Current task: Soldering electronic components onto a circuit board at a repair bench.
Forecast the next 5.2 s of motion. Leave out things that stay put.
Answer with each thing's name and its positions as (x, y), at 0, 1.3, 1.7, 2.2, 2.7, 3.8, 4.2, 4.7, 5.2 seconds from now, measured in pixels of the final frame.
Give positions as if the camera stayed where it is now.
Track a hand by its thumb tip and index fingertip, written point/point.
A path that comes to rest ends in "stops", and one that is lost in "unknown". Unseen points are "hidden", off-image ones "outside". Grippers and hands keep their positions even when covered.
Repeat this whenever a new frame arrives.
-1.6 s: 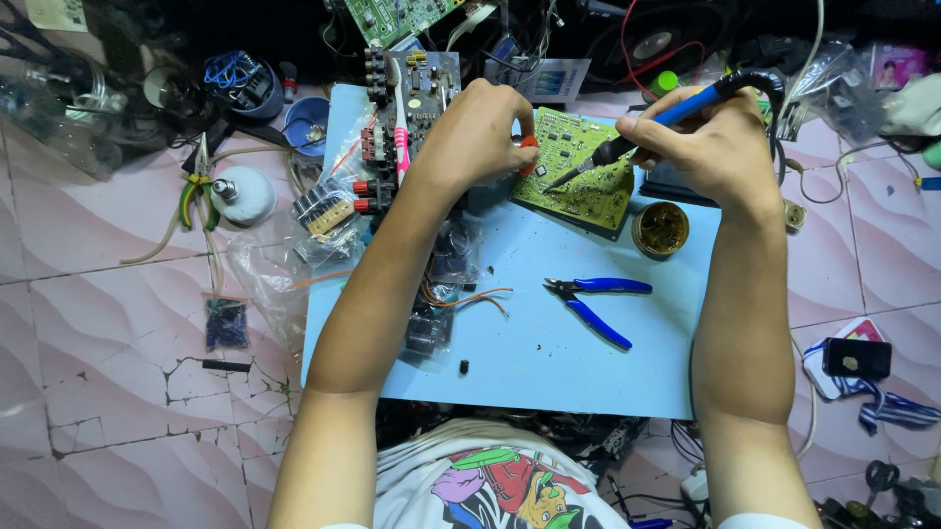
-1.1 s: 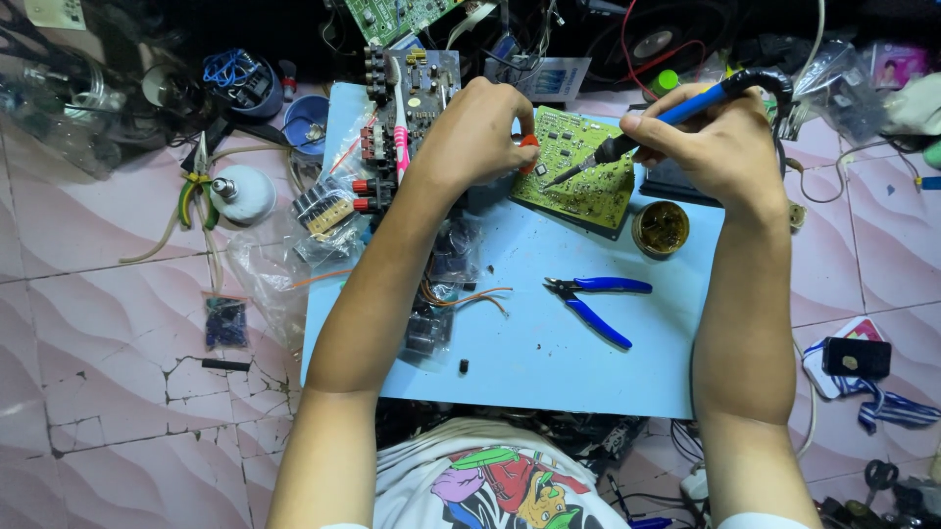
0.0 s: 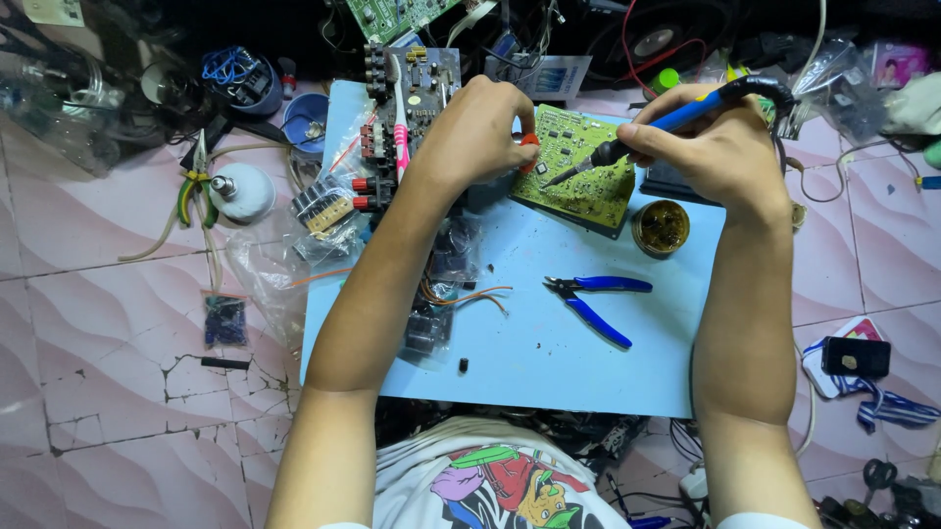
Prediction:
right hand: (619, 131)/(634, 131) (617, 137)/(627, 135) (617, 136)/(629, 136) (614, 135)/(628, 135) (614, 134)/(629, 134) (612, 119)/(632, 128) (611, 114)/(628, 129) (617, 110)/(634, 128) (608, 117)/(624, 127)

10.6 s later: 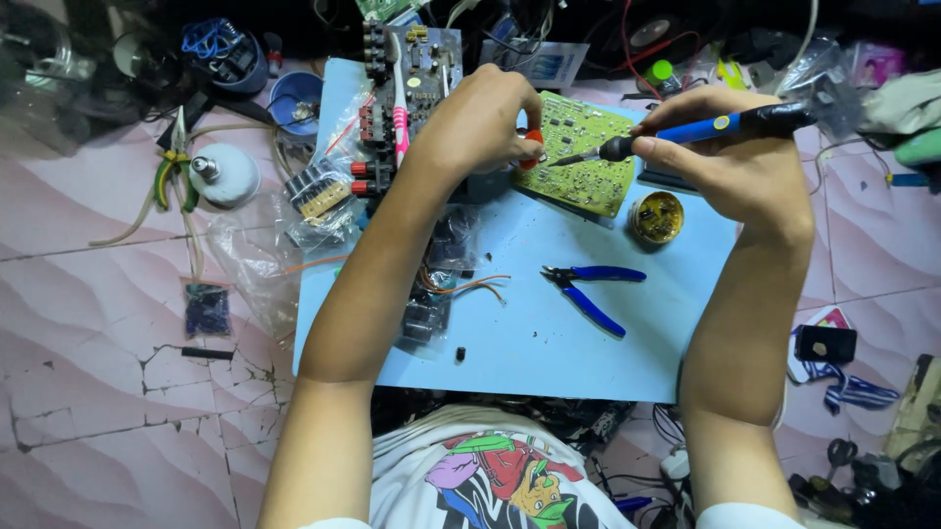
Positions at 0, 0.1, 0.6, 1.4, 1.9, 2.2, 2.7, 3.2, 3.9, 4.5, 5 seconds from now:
blue soldering iron: (679, 135) (704, 128) (819, 82) (873, 135) (718, 162) (696, 185) (685, 201) (668, 210) (663, 215) (671, 211) (673, 209)
red spool of solder wire: (531, 148) (532, 146) (530, 145) (483, 131) (485, 129) (494, 129) (530, 146) (524, 150) (519, 144) (527, 152) (528, 154)
left hand: (540, 153)/(531, 138) (544, 147)/(529, 139) (544, 149)/(532, 138) (492, 128)/(490, 121) (496, 124)/(497, 118) (504, 122)/(504, 114) (532, 140)/(534, 136) (527, 152)/(529, 138) (520, 140)/(523, 134) (529, 151)/(534, 140) (527, 153)/(534, 141)
right hand: (639, 143)/(647, 123) (653, 134)/(667, 117) (832, 66)/(840, 68) (858, 115)/(873, 111) (728, 142)/(723, 145) (680, 173)/(684, 159) (662, 208)/(673, 187) (645, 223)/(657, 205) (638, 228)/(653, 212) (641, 223)/(659, 207) (649, 206)/(659, 190)

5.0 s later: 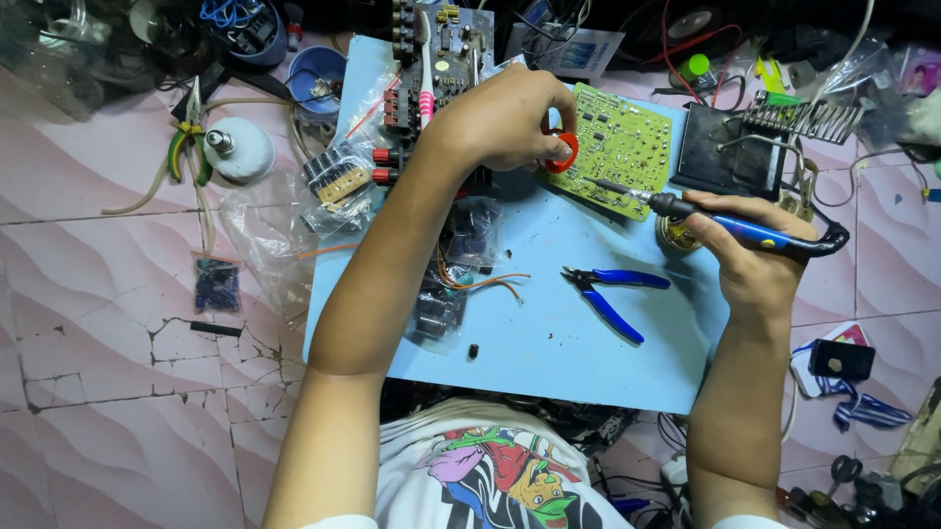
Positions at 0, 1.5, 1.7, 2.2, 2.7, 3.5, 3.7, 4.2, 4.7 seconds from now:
red spool of solder wire: (562, 151) (569, 164) (570, 166) (571, 168) (570, 167) (571, 170) (572, 170) (573, 170) (565, 163)
left hand: (561, 150)/(569, 138) (566, 162)/(574, 149) (570, 167)/(576, 154) (570, 174)/(578, 156) (573, 173)/(574, 157) (578, 181)/(575, 162) (577, 181)/(574, 163) (577, 181)/(576, 164) (569, 174)/(570, 151)

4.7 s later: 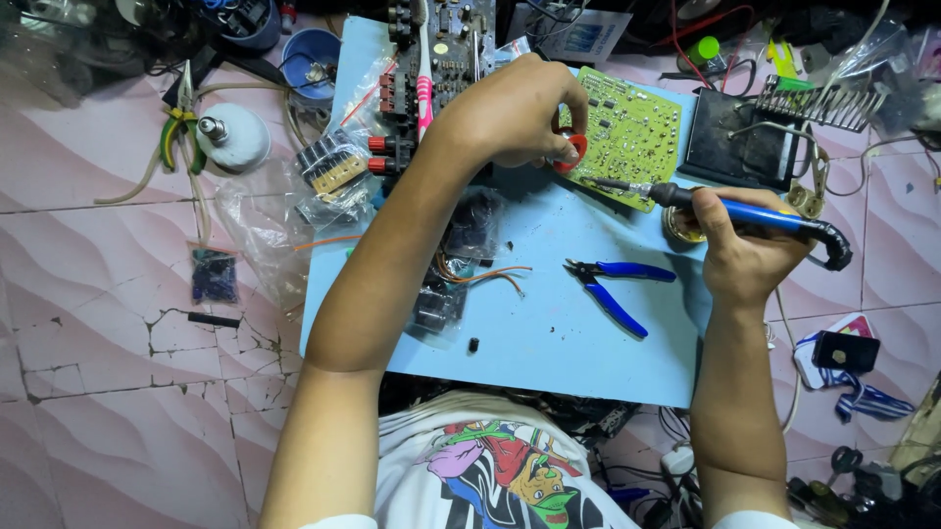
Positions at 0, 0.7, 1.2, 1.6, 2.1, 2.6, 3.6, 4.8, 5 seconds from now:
red spool of solder wire: (570, 151) (564, 140) (561, 138) stops
left hand: (574, 163)/(575, 139) (569, 146)/(568, 133) (568, 145)/(565, 132) (564, 143)/(564, 130) (554, 136)/(566, 121) (557, 137)/(562, 125) (557, 138)/(563, 123) (564, 143)/(561, 125) (564, 143)/(561, 125)
right hand: (703, 189)/(712, 195) (708, 182)/(712, 197) (720, 181)/(721, 197) (722, 182)/(722, 199) (715, 184)/(717, 194) (690, 194)/(696, 195) stops

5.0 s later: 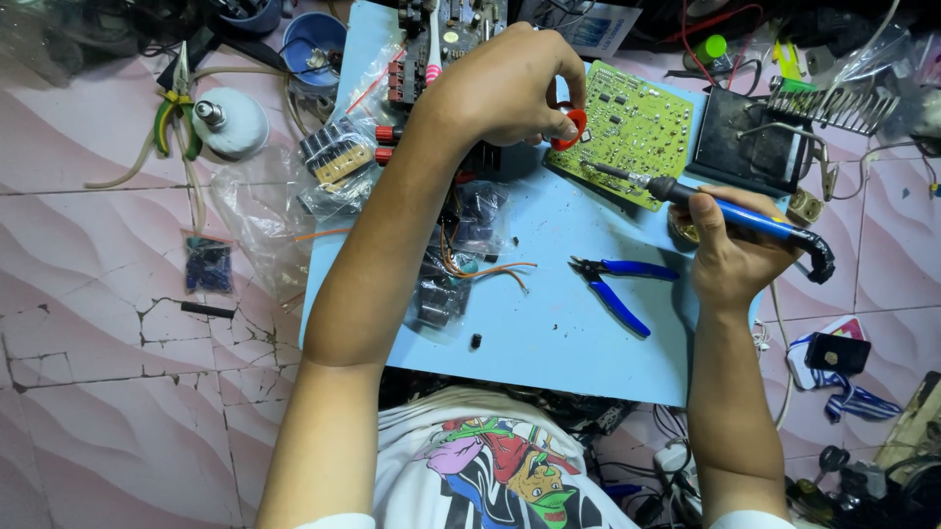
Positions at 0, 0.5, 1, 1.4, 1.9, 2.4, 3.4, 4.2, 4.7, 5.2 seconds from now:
blue soldering iron: (710, 204) (708, 204) (709, 204) (708, 203) (705, 206) (705, 209) outside (915, 118) stops
red spool of solder wire: (569, 128) (568, 128) (568, 128) (568, 127) (573, 136) (577, 140) (592, 104) (593, 107) (634, 111) (704, 126)
left hand: (578, 137)/(575, 118) (576, 136)/(574, 119) (578, 138)/(575, 119) (577, 136)/(574, 117) (578, 140)/(583, 121) (583, 145)/(588, 128) (586, 102)/(606, 84) (590, 103)/(611, 86) (631, 114)/(665, 92) (688, 144)/(717, 103)
right hand: (698, 192)/(705, 193) (698, 192)/(703, 191) (700, 195)/(706, 192) (697, 194)/(702, 190) (697, 197)/(702, 193) (692, 198)/(699, 196) outside (937, 107)/outside (918, 206)/(913, 234) (709, 149)/(732, 125)

